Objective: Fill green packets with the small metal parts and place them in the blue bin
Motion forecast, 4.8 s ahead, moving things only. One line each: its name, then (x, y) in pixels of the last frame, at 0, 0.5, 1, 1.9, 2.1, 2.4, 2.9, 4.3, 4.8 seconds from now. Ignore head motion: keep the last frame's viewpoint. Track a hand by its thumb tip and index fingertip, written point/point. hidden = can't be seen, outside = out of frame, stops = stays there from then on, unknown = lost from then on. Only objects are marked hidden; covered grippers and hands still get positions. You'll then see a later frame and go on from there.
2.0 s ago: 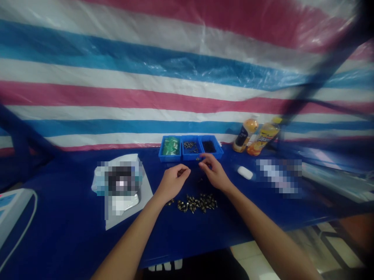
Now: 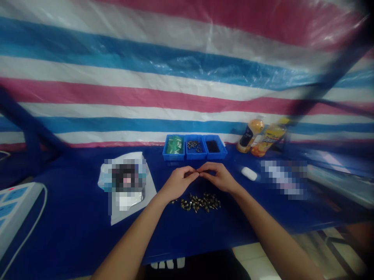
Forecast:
small metal part: (198, 173) (199, 159) hidden hidden hidden hidden hidden hidden hidden
small metal part: hidden hidden (206, 195) (200, 172) (197, 172) (197, 172) (197, 175) hidden hidden
left hand: (198, 173)/(198, 178) (192, 165)/(193, 171) (192, 168)/(193, 171) (194, 170)/(195, 173) (196, 171)/(197, 175) (198, 173)/(199, 175) (198, 172)/(199, 178) (189, 165)/(189, 169) (180, 185)/(178, 185)
right hand: (201, 174)/(198, 173) (203, 166)/(203, 164) (209, 200)/(205, 191) (203, 175)/(199, 174) (200, 175)/(197, 174) (198, 177)/(197, 172) (198, 177)/(199, 175) (201, 168)/(200, 161) (199, 175)/(196, 171)

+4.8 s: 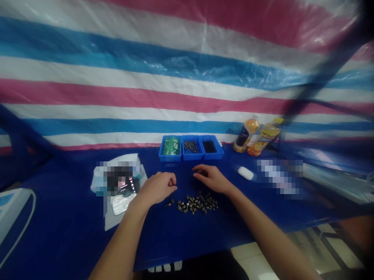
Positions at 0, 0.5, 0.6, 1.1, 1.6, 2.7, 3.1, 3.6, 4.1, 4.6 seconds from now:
small metal part: hidden hidden hidden hidden hidden (194, 172) (201, 165) hidden hidden hidden
small metal part: hidden hidden hidden hidden hidden hidden hidden hidden (199, 188) (197, 176)
left hand: (176, 188)/(175, 187) (189, 177)/(189, 176) (191, 177)/(191, 174) (191, 173)/(190, 172) (184, 173)/(185, 170) (193, 173)/(189, 172) (191, 170)/(191, 170) (190, 170)/(191, 170) (191, 172)/(192, 171) (197, 179)/(195, 180)
right hand: (195, 176)/(193, 172) (194, 178)/(190, 174) (195, 177)/(190, 175) (196, 175)/(196, 179) (198, 169)/(198, 157) (195, 173)/(194, 175) (201, 164)/(203, 169) (203, 183)/(200, 181) (202, 189)/(198, 191) (199, 172)/(199, 177)

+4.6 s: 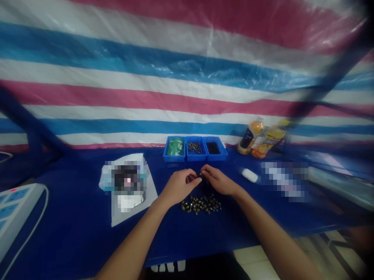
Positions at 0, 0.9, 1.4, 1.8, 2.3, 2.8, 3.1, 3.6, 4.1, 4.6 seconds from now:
small metal part: hidden hidden hidden (208, 195) (204, 186) (198, 173) (201, 172) hidden hidden hidden
left hand: (201, 179)/(199, 180) (195, 173)/(194, 175) (195, 174)/(195, 175) (195, 175)/(195, 175) (195, 175)/(195, 176) (198, 175)/(198, 180) (197, 172)/(196, 178) (194, 171)/(194, 175) stops
right hand: (203, 172)/(203, 177) (207, 183)/(206, 181) (211, 200)/(209, 196) (211, 198)/(208, 196) (207, 187)/(205, 187) (200, 176)/(198, 173) (202, 171)/(205, 179) (207, 193)/(205, 189) (206, 200)/(207, 193) (206, 193)/(203, 191)

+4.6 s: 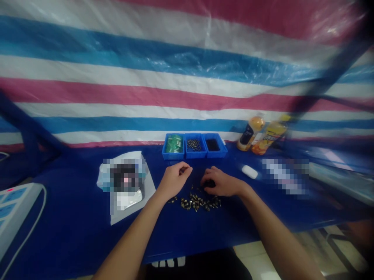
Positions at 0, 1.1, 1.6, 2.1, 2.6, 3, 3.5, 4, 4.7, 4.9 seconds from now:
small metal part: hidden (205, 186) (206, 170) (210, 165) hidden hidden hidden hidden hidden hidden
small metal part: hidden hidden (206, 183) (206, 183) (205, 180) (198, 174) hidden hidden hidden hidden
left hand: (191, 169)/(191, 172) (191, 169)/(192, 172) (192, 169)/(192, 172) (192, 169)/(193, 172) (193, 171)/(193, 173) (198, 175)/(198, 181) (191, 169)/(191, 172) (192, 171)/(192, 173) (194, 184)/(193, 183) (196, 180)/(195, 177)
right hand: (205, 191)/(202, 188) (205, 186)/(206, 186) (207, 169)/(208, 169) (212, 167)/(213, 165) (208, 181)/(205, 180) (200, 171)/(204, 179) (198, 179)/(197, 174) (199, 183)/(196, 181) (203, 178)/(201, 176) (201, 176)/(198, 175)

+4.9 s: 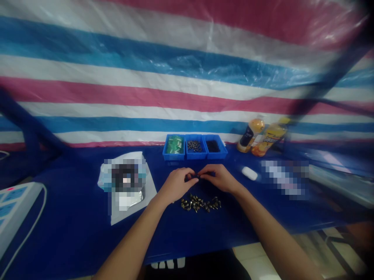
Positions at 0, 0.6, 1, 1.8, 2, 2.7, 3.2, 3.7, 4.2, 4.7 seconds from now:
small metal part: hidden hidden hidden hidden hidden hidden hidden (191, 196) (194, 181) (198, 172)
left hand: (197, 181)/(196, 178) (197, 184)/(194, 181) (196, 188)/(196, 183) (195, 179)/(198, 179) (195, 178)/(198, 177) (192, 170)/(192, 169) (192, 170)/(193, 170) (192, 170)/(193, 170) (191, 170)/(192, 170) (199, 177)/(200, 175)
right hand: (202, 176)/(198, 175) (211, 158)/(211, 153) (200, 179)/(200, 178) (199, 177)/(195, 176) (199, 176)/(197, 176) (204, 166)/(203, 159) (194, 194)/(193, 194) (193, 199)/(192, 195) (196, 182)/(194, 182) (199, 172)/(200, 169)

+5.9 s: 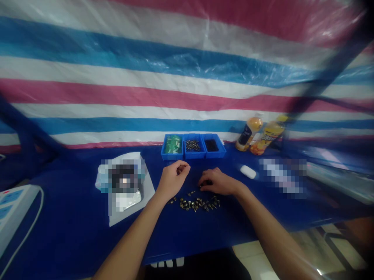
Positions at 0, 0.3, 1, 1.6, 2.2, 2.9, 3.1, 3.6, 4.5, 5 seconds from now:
small metal part: (200, 187) (197, 176) (196, 173) hidden hidden hidden hidden hidden hidden hidden
small metal part: (193, 191) (193, 191) (193, 191) (193, 191) (191, 192) (197, 170) (197, 169) hidden hidden hidden
small metal part: hidden hidden hidden hidden hidden (189, 195) (189, 195) (189, 195) (194, 172) (196, 171)
left hand: (189, 167)/(190, 169) (195, 173)/(195, 174) (195, 171)/(195, 178) (188, 167)/(187, 171) (189, 169)/(189, 172) (197, 174)/(198, 171) (196, 171)/(196, 168) (187, 167)/(189, 168) (192, 172)/(193, 169) (196, 175)/(195, 173)
right hand: (201, 190)/(199, 188) (200, 180)/(197, 177) (198, 176)/(197, 177) (195, 194)/(194, 187) (194, 195)/(192, 193) (198, 170)/(201, 179) (199, 167)/(203, 177) (193, 194)/(191, 188) (197, 174)/(195, 173) (197, 173)/(197, 171)

